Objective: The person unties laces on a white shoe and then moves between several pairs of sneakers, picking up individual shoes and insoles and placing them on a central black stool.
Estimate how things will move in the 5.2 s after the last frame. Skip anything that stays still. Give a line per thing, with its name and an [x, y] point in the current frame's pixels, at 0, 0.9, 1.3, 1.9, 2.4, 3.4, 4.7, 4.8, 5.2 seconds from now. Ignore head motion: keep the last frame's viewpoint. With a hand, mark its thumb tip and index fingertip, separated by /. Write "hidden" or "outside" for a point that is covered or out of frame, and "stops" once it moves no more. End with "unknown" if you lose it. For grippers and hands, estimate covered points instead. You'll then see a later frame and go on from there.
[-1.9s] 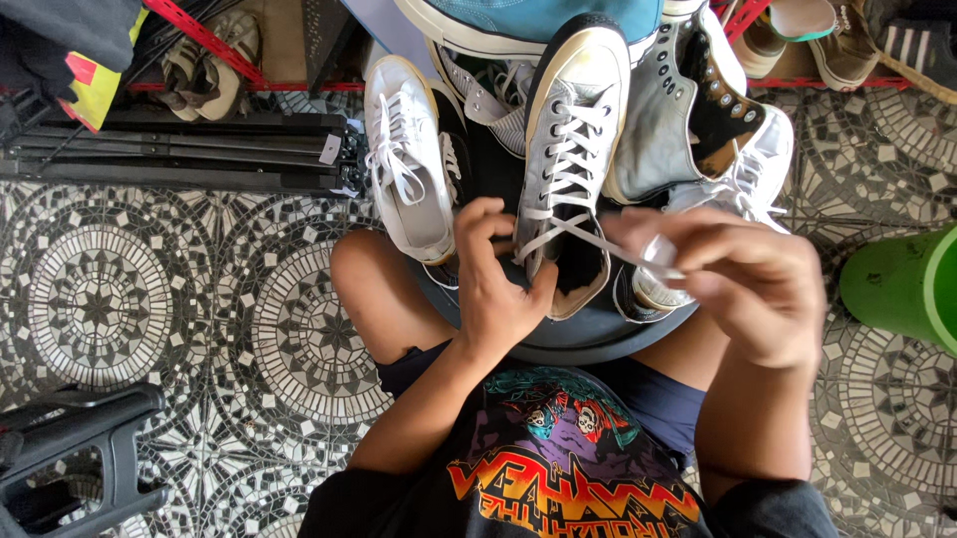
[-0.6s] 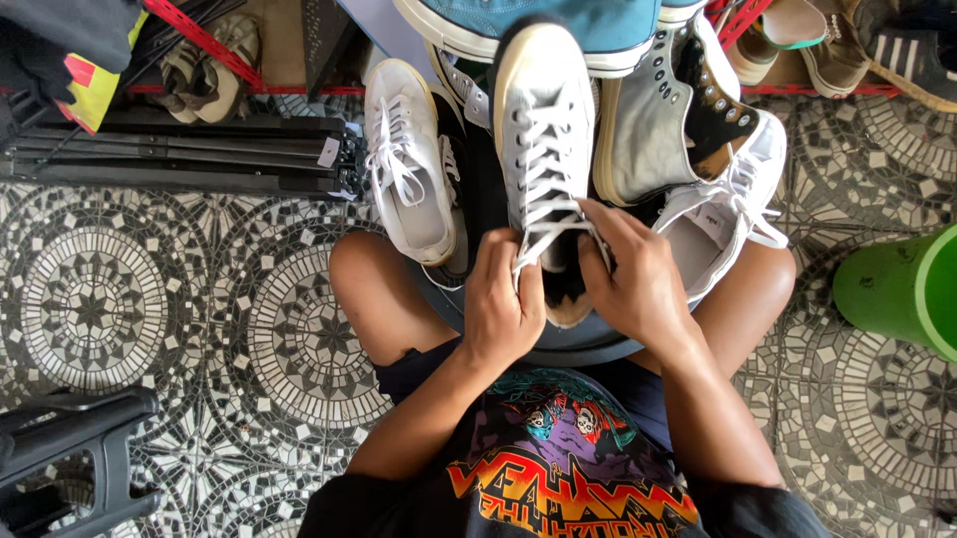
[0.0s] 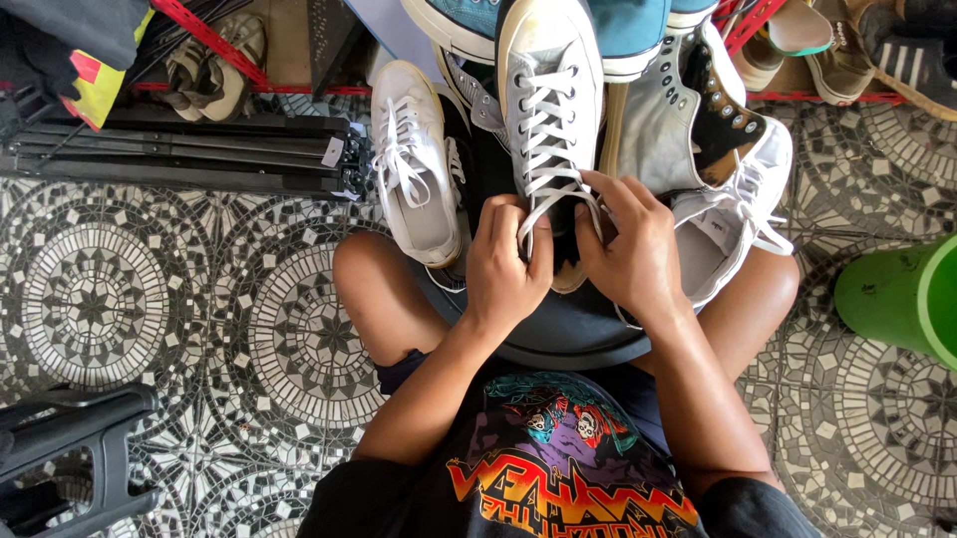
white shoelace: [549, 179] [556, 190] [571, 182] [575, 177] [567, 181] stops
left hand: [541, 214]/[527, 235] [499, 213]/[497, 209] [566, 203]/[576, 190] [562, 178]/[557, 180] [583, 221]/[582, 207] [582, 211]/[580, 202] [536, 254]/[538, 259] [521, 287]/[521, 291] [501, 329]/[501, 335]
right hand: [586, 207]/[580, 173] [626, 176]/[614, 207] [641, 215]/[634, 209] [689, 228]/[658, 241] [636, 213]/[646, 200] [605, 204]/[602, 199] [588, 220]/[615, 165] [583, 221]/[613, 168] [589, 218]/[606, 178]

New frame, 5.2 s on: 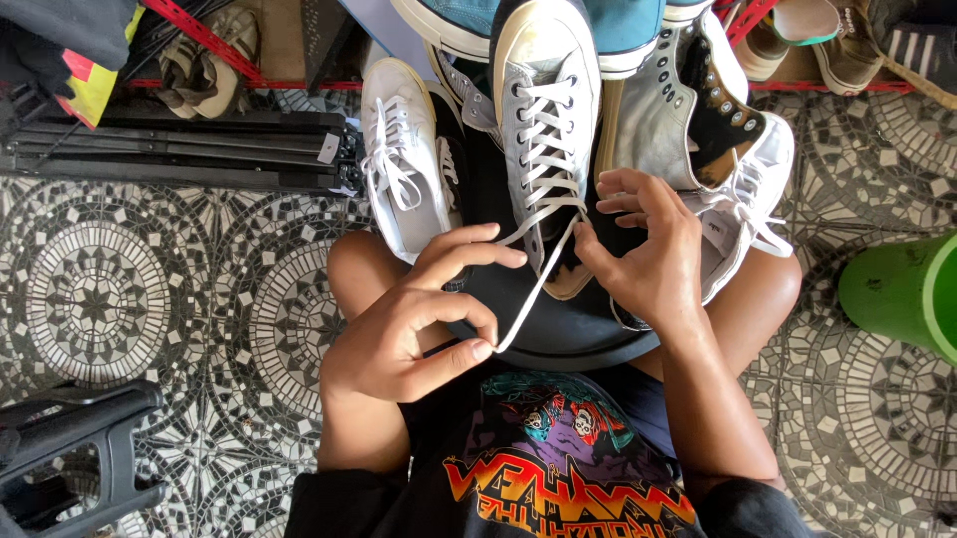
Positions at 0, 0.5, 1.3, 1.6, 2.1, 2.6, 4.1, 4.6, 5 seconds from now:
white shoelace: [553, 200] [549, 205] [536, 201] [535, 192] [532, 193] [533, 213] [543, 197] stops
left hand: [488, 346]/[489, 350] [531, 242]/[522, 224] [441, 239]/[458, 252] [503, 235]/[514, 231] [530, 235]/[521, 227] [555, 265]/[526, 224] [544, 257]/[523, 235] [544, 258]/[522, 234] [555, 258]/[516, 188]
right hand: [582, 225]/[600, 184] [570, 223]/[582, 194] [571, 197]/[562, 185] [526, 244]/[521, 219] [532, 242]/[526, 232] [523, 214]/[516, 218] [555, 240]/[556, 220] [545, 229]/[552, 218] [550, 240]/[555, 234]

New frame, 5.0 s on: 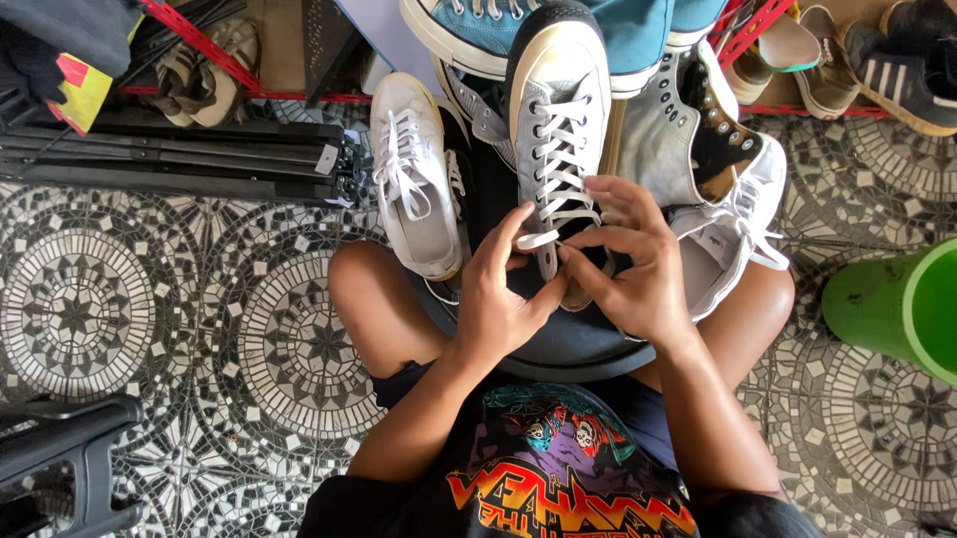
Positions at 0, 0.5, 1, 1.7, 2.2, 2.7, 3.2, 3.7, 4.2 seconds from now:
white low-top sneaker with cream toe cap: [559, 152] [554, 152] [553, 157] [561, 172] stops
white shoelace: [556, 212] [553, 216] [555, 223] [563, 234] [560, 220] [583, 207] [573, 195] [554, 205] [567, 197]
left hand: [565, 269]/[529, 200] [535, 261]/[502, 206] [538, 248]/[519, 212] [545, 249]/[564, 257] [524, 235]/[553, 231] [581, 205]/[594, 198] [566, 193]/[578, 213] [563, 201]/[575, 201] [559, 196]/[567, 194]
right hand: [560, 251]/[565, 246] [577, 270]/[582, 269] [664, 240]/[657, 255] [620, 236]/[615, 229] [577, 264]/[568, 260] [585, 213]/[578, 198] [588, 190]/[594, 187] [555, 221]/[574, 207] [577, 198]/[571, 177]

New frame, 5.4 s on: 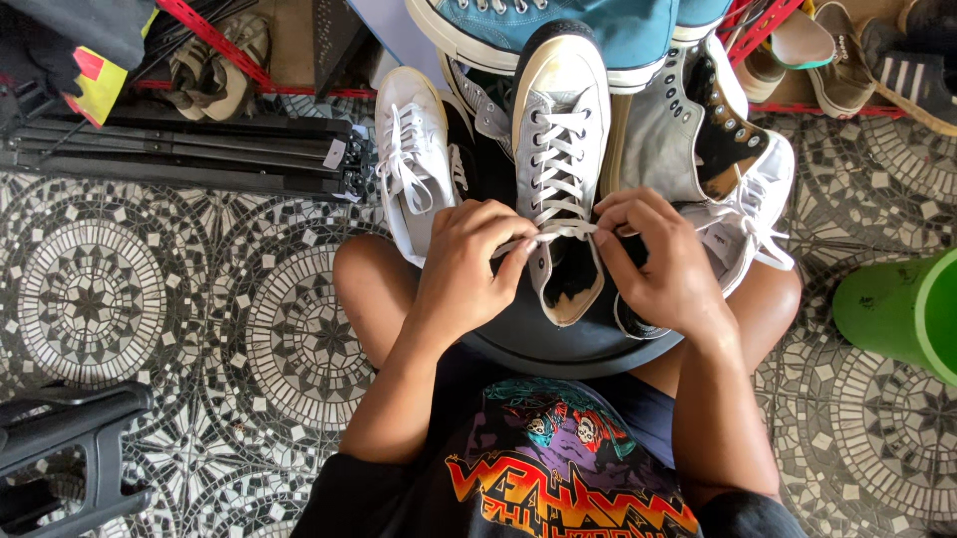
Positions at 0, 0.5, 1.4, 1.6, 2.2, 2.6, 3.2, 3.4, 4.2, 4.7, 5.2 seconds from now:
white shoelace: [562, 224] [569, 224] [566, 219] [568, 216] [567, 211] [569, 212] [566, 225] [561, 206] [572, 207] [568, 212] [564, 215]
left hand: [529, 245]/[537, 236] [546, 220]/[557, 223] [566, 224]/[561, 206] [563, 223]/[568, 212] [566, 214]/[560, 199] [561, 212]/[563, 196] [561, 231]/[571, 208] [562, 228]/[559, 194] [582, 226]/[590, 227] [582, 239]/[573, 205] [559, 213]/[569, 212]
right hand: [596, 231]/[601, 232] [615, 206]/[601, 236] [569, 226]/[568, 221] [568, 217]/[581, 184] [559, 228]/[574, 208] [578, 222]/[590, 198] [569, 226]/[560, 215] [561, 231]/[560, 222] [573, 217]/[593, 211] [565, 204]/[585, 200] [567, 232]/[571, 218]

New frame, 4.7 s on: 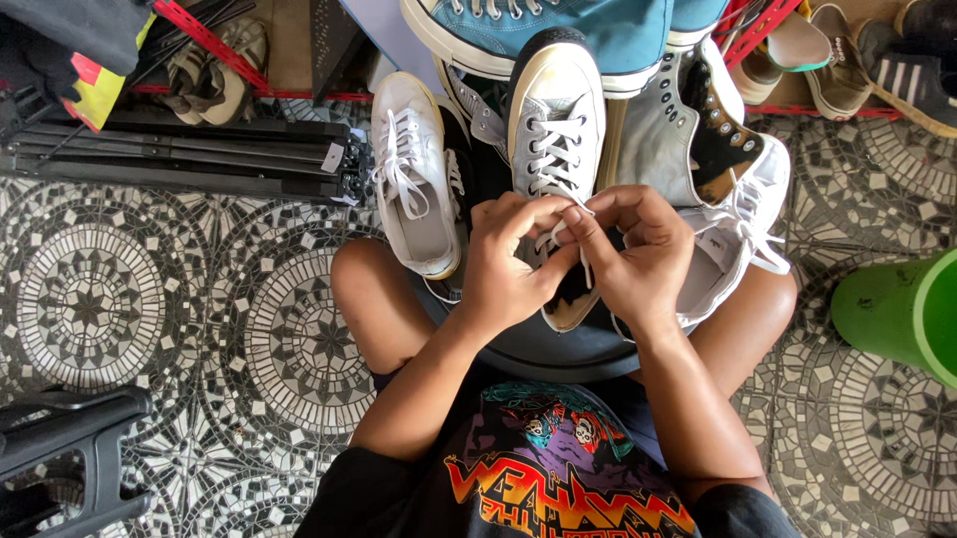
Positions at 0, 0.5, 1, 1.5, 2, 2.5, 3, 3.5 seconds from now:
left hand: [579, 243]/[569, 210] [555, 218]/[565, 217] [552, 221]/[558, 219] [564, 228]/[576, 230] [561, 226]/[567, 215] [541, 218]/[545, 210] [534, 227]/[539, 220] [505, 243]/[506, 244]
right hand: [561, 209]/[581, 204] [564, 236]/[567, 223] [590, 240]/[566, 235] [561, 231]/[565, 213] [575, 212]/[557, 200] [574, 229]/[587, 224] [592, 216]/[597, 219] [628, 217]/[638, 226]

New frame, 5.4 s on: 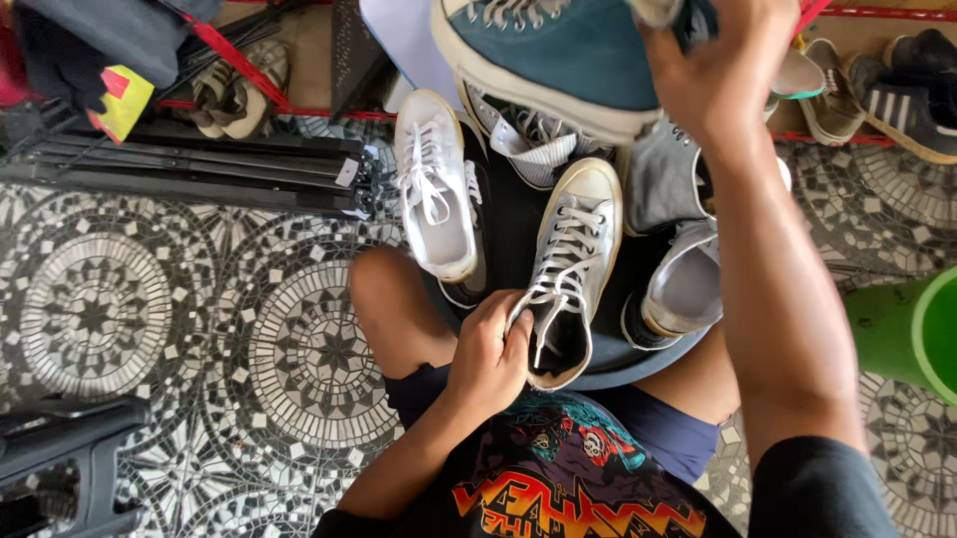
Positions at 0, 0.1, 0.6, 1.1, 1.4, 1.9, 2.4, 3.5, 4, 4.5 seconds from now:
white low-top sneaker with cream toe cap: [573, 272] [568, 278] hidden hidden hidden hidden hidden [570, 207] stops
pair of blue canvas sneakers: [583, 52] [584, 73] [604, 277] [568, 286] [572, 282] [583, 299] [591, 331] [601, 324] stops
white insole: hidden hidden [612, 34] [612, 34] [612, 34] [612, 34] [612, 34] [588, 28] [581, 24] hidden
left hand: [522, 310]/[535, 304] [522, 317]/[531, 315] [539, 366]/[537, 352] [584, 332]/[675, 319] [600, 344]/[658, 324] [602, 349]/[604, 334] [546, 427]/[524, 407] [598, 380]/[583, 383] [579, 381]/[598, 388] [558, 348]/[585, 361]
right hand: [647, 28]/[699, 31] [669, 58]/[703, 58] [661, 314]/[698, 316] [622, 347]/[636, 326] [603, 354]/[680, 339] [664, 423]/[685, 353] [715, 224]/[720, 219] [606, 68]/[616, 58] [604, 77]/[608, 20] [624, 10]/outside

